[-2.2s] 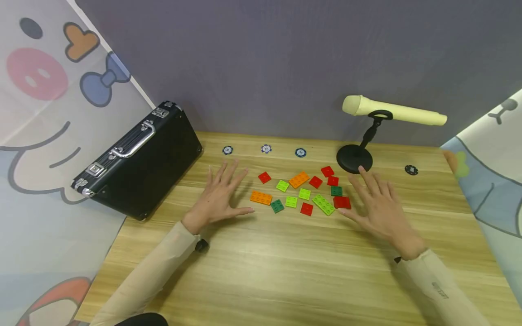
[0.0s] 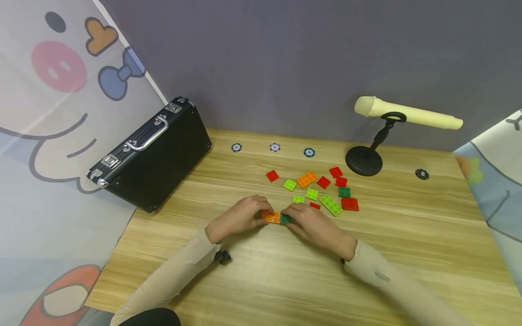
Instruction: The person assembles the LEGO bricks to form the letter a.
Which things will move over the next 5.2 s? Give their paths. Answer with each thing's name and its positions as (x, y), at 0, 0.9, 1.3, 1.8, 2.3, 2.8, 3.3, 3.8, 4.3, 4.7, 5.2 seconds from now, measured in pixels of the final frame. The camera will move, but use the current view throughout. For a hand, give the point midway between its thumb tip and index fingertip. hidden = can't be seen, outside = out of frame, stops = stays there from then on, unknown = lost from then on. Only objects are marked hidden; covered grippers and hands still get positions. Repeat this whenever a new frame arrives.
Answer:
red square LEGO plate: (272, 176) (272, 176) (272, 176) (272, 176) (272, 176) (273, 178) (264, 185) (265, 199) (267, 214) stops
left hand: (270, 223) (270, 223) (271, 223) (271, 222) (271, 204) (273, 180) (267, 189) (269, 205) (267, 222) stops

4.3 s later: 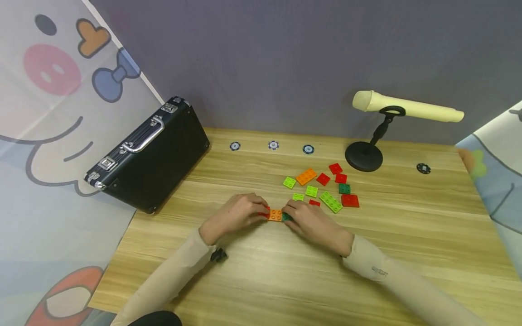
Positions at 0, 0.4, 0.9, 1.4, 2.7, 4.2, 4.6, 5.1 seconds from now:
orange 2x4 LEGO plate: (274, 216) (274, 216) (275, 215) (275, 216) (284, 223) stops
dark green square LEGO plate: (286, 217) (287, 217) (287, 217) (287, 218) (298, 224) hidden hidden hidden
red square LEGO plate: (266, 213) (268, 214) (269, 214) (269, 214) (277, 221) stops
red square LEGO plate: (315, 204) (315, 204) (315, 204) (315, 204) (312, 214) (299, 223) stops
left hand: (266, 221) (268, 223) (269, 222) (270, 223) (277, 231) stops
right hand: (282, 222) (284, 222) (283, 222) (283, 223) (310, 219) (295, 228) stops

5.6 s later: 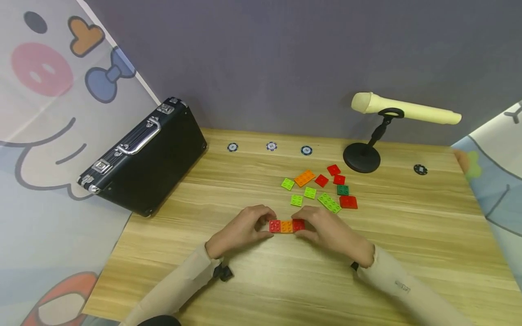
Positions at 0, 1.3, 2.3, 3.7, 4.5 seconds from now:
lime green square LEGO plate: (297, 200) (300, 207) (276, 224) stops
right hand: (294, 229) (299, 213) (275, 232) (275, 235) (303, 214)

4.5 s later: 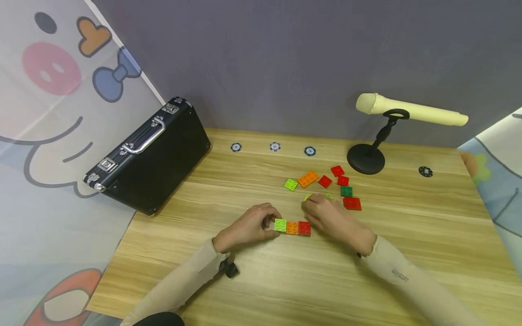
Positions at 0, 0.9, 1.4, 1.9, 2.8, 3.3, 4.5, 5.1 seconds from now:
lime green square LEGO plate: (308, 197) (302, 208) (305, 215) (304, 227) stops
lime green square LEGO plate: (291, 185) (291, 185) (291, 185) (291, 185) (291, 185) (291, 185) (287, 189) (287, 195)
right hand: (306, 215) (305, 214) (306, 221) (306, 237) (304, 237) (303, 238) (288, 198) (288, 202)

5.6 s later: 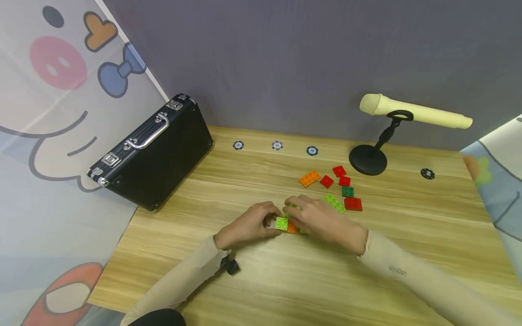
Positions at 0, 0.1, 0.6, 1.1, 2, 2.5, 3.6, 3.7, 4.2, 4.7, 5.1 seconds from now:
lime green square LEGO plate: (290, 206) (290, 212) (282, 220) (278, 220) (279, 221) (283, 223) stops
red square LEGO plate: (339, 171) (339, 171) (339, 171) (339, 171) (339, 171) (339, 171) (334, 171) (333, 172) (334, 174) (318, 208) (309, 220)
right hand: (286, 219) (285, 225) (280, 233) (281, 230) (281, 235) (323, 191) (334, 174) (333, 175) (328, 185) (313, 221) (305, 235)

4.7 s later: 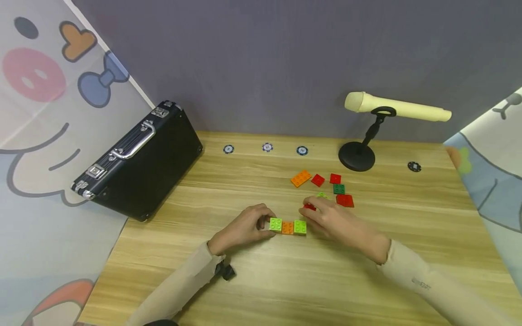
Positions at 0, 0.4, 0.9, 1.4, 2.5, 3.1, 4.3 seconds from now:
red square LEGO plate: (309, 207) (301, 220) (298, 223) stops
right hand: (305, 221) (298, 235) (300, 235) (299, 234) (299, 232) (317, 187) (316, 188)

